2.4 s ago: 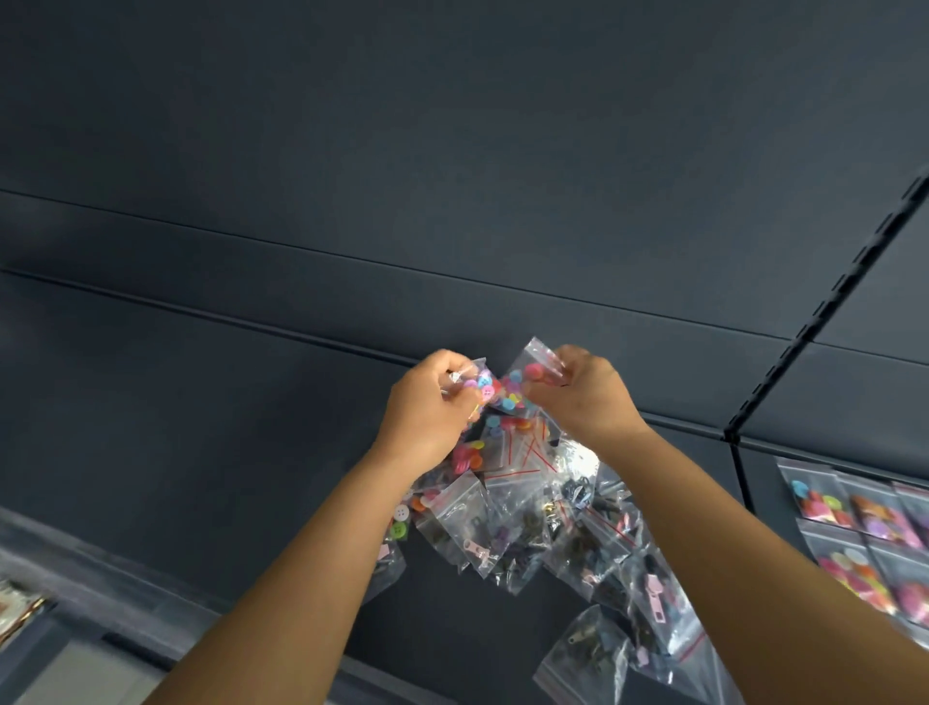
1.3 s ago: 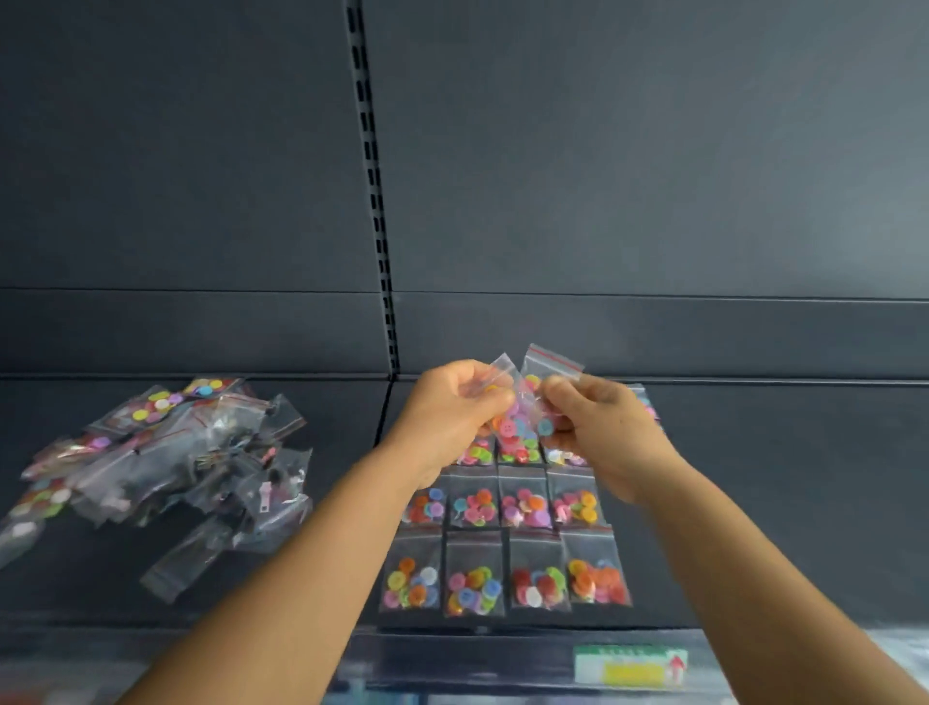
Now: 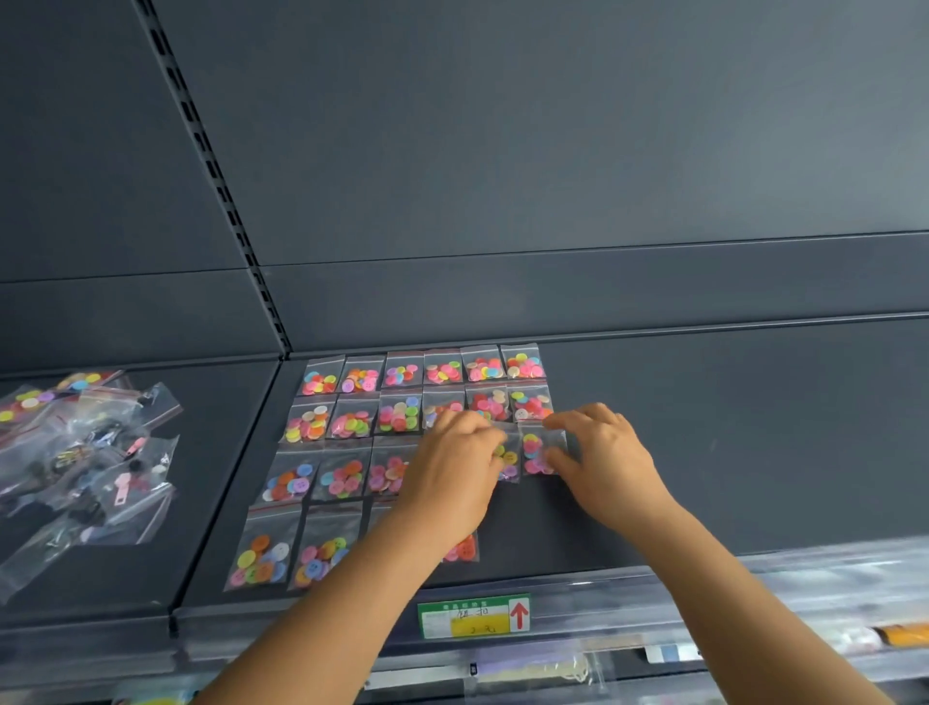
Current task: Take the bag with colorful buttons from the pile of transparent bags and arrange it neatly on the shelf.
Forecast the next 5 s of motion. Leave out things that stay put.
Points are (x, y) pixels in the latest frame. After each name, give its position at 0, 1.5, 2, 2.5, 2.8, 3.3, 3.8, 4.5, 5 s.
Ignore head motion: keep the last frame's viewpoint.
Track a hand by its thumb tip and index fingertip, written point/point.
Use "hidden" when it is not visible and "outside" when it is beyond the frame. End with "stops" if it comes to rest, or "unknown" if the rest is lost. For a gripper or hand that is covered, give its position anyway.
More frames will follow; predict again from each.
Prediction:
left hand: (503, 445)/(505, 416) (116, 486)/(93, 423) outside outside outside outside outside outside outside
right hand: (549, 439)/(544, 408) (138, 484)/(148, 410) outside outside outside outside outside outside outside

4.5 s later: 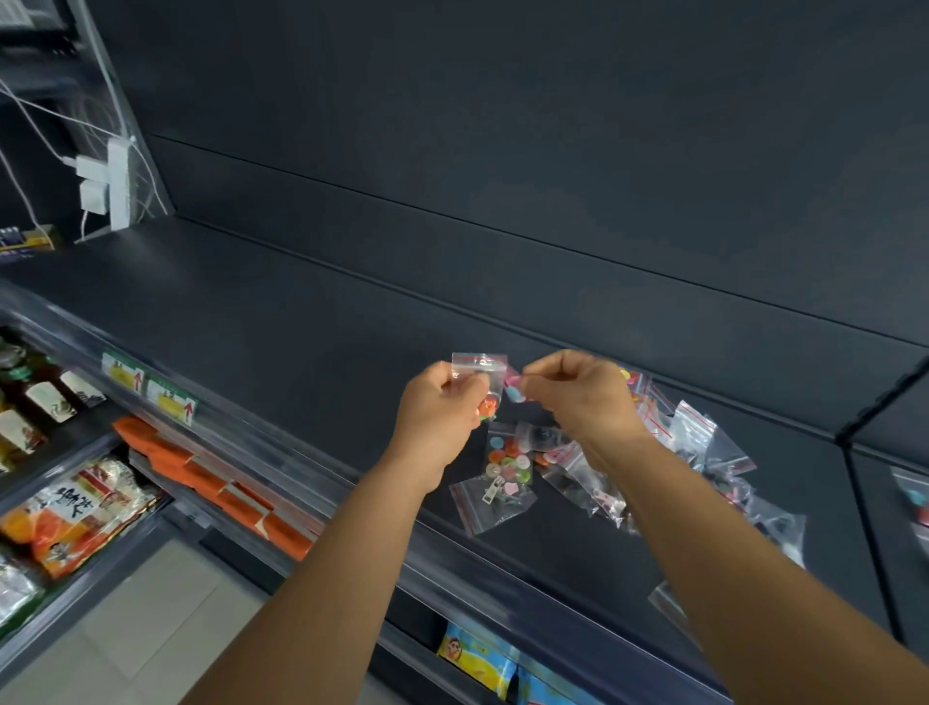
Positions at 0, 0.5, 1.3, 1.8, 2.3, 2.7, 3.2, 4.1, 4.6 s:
bag of red and orange buttons: (480, 384) (733, 420) outside outside outside outside outside outside outside
bag of pink and green buttons: (515, 385) (785, 438) outside outside outside outside outside hidden hidden
left hand: (481, 376)/(485, 379) (743, 416)/(735, 423) outside outside outside outside outside outside outside/(926, 581)
right hand: (513, 379)/(524, 377) (784, 415)/(803, 421) outside outside outside outside outside outside outside

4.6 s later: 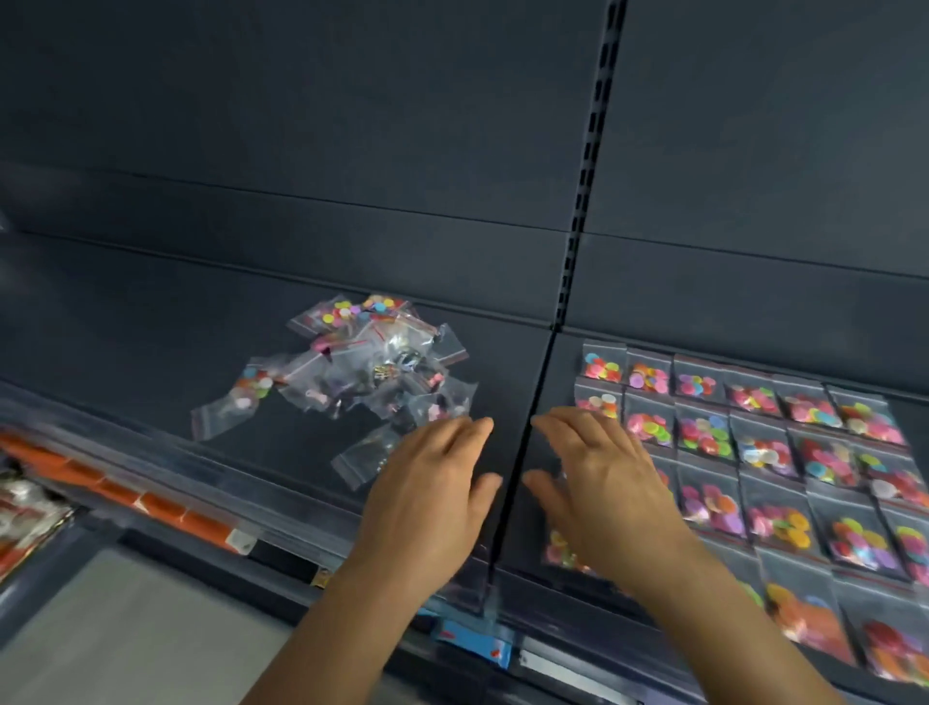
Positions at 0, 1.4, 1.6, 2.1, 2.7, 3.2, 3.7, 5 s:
bag of pink and yellow buttons: (332, 314) (325, 318) (314, 304) (400, 288) (711, 412) (881, 468) (921, 475) (928, 442)
bag of pink and red buttons: hidden (333, 310) (333, 300) (390, 241) (761, 366) outside outside outside
left hand: (498, 464)/(491, 401) (327, 322)/(314, 311) (319, 305)/(312, 290) (384, 272)/(391, 266) (710, 375)/(739, 373) (919, 437)/(927, 432) outside outside
right hand: (523, 471)/(531, 410) (324, 320)/(313, 308) (322, 303)/(324, 297) (384, 250)/(384, 271) (741, 380)/(726, 374) outside outside outside

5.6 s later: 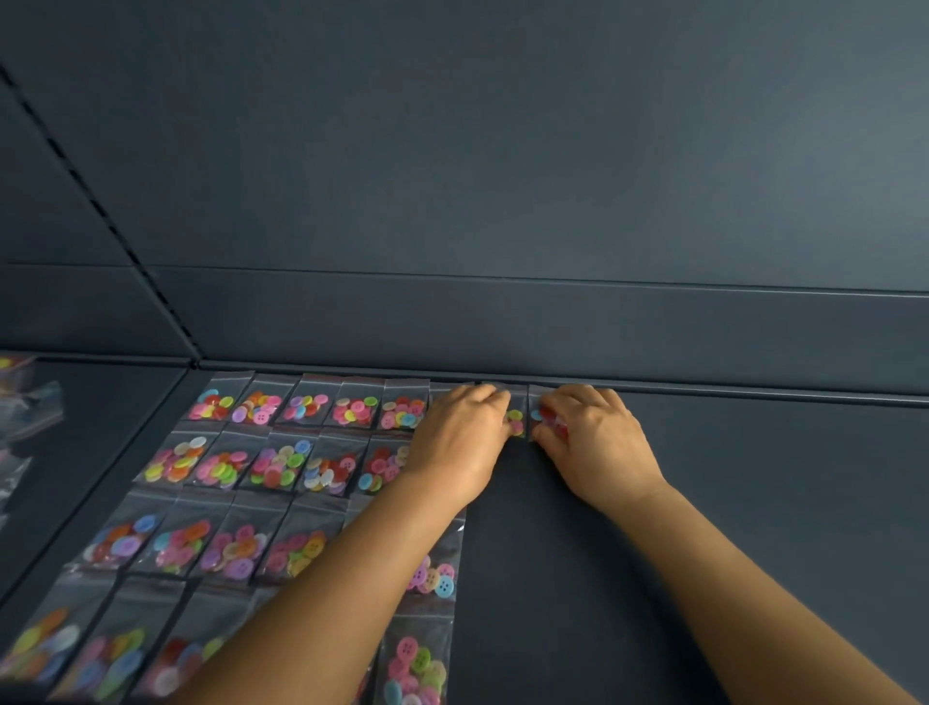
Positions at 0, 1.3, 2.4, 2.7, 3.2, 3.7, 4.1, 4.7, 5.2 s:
bag of multicolored buttons: outside outside outside outside outside outside outside (204, 538) (333, 527)
bag of pink buttons: outside outside outside outside outside outside outside (237, 545) (401, 531)
left hand: (510, 413)/(503, 387) outside outside outside outside outside outside (223, 483)/(227, 489) (362, 461)/(354, 479)
right hand: (536, 420)/(539, 396) outside outside outside outside outside outside (266, 495)/(237, 518) (436, 501)/(404, 519)

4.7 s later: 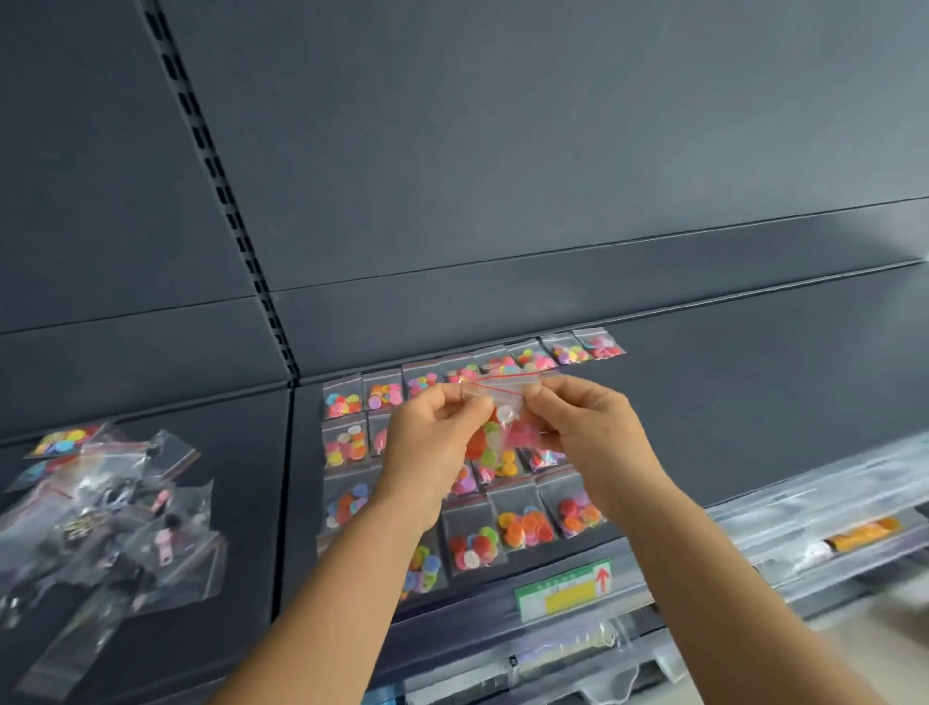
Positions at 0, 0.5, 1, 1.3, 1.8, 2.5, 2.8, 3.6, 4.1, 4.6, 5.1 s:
bag of multicolored buttons: (491, 429) (558, 404) (615, 374) (608, 383) (606, 387) (595, 384) stops
bag of pink buttons: (527, 416) (594, 395) (657, 365) (639, 381) (626, 377) stops
bag of yellow and blue buttons: (64, 442) (64, 442) (64, 442) (64, 442) (64, 442) (64, 442) (64, 442) (64, 442) (64, 442) (64, 442) (14, 470)
left hand: (486, 393)/(488, 397) (552, 364)/(557, 373) (591, 350)/(602, 349) (591, 360)/(578, 337) (603, 385)/(598, 363) (599, 381)/(582, 348) (553, 396)/(523, 350) (26, 683)/outside outside (2, 475)/(17, 468) (13, 479)/outside
right hand: (525, 386)/(516, 403) (602, 377)/(591, 390) (664, 353)/(661, 358) (645, 365)/(635, 340) (627, 377)/(610, 375) (613, 375)/(597, 358) (562, 400)/(545, 363) (63, 677)/(67, 585) (24, 542)/outside (56, 458)/(47, 467) (53, 464)/(52, 445)

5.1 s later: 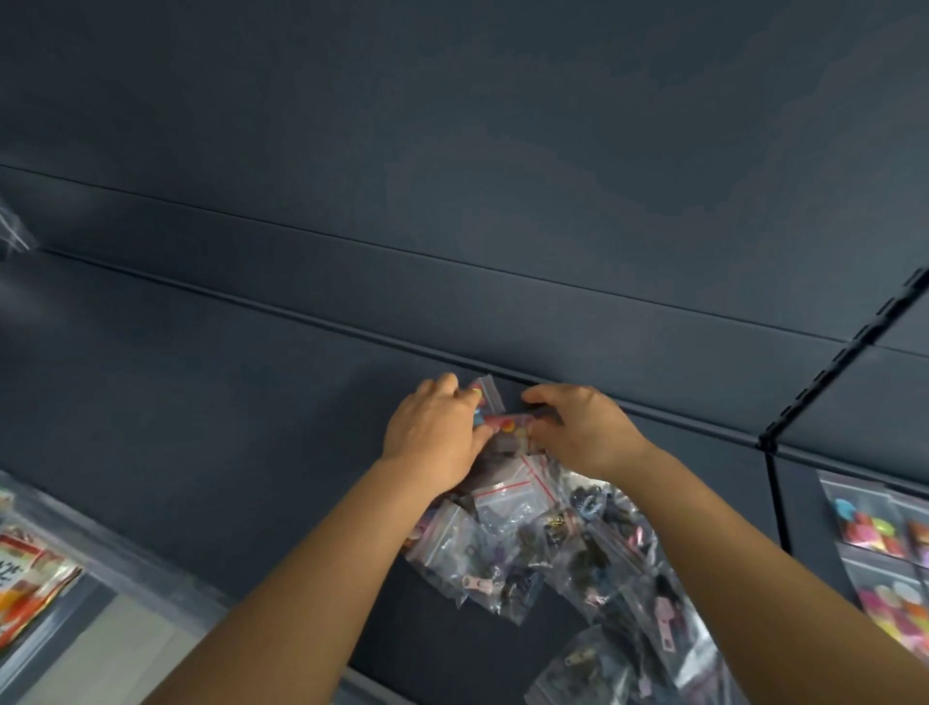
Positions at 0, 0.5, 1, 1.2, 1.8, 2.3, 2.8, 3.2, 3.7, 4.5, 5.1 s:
bag of yellow and blue buttons: (483, 400) (453, 416) (461, 392) (485, 380) (868, 537) outside outside outside outside outside outside
bag of blue and orange buttons: (511, 426) (490, 437) (495, 421) (531, 411) outside outside outside outside outside outside outside
left hand: (494, 417)/(476, 386) (454, 424)/(432, 393) (463, 412)/(460, 399) (494, 403)/(496, 380) (919, 557)/(913, 559) outside outside outside outside outside outside
right hand: (528, 420)/(519, 393) (491, 431)/(510, 401) (516, 405)/(512, 404) (529, 412)/(551, 368) outside outside outside outside outside outside outside

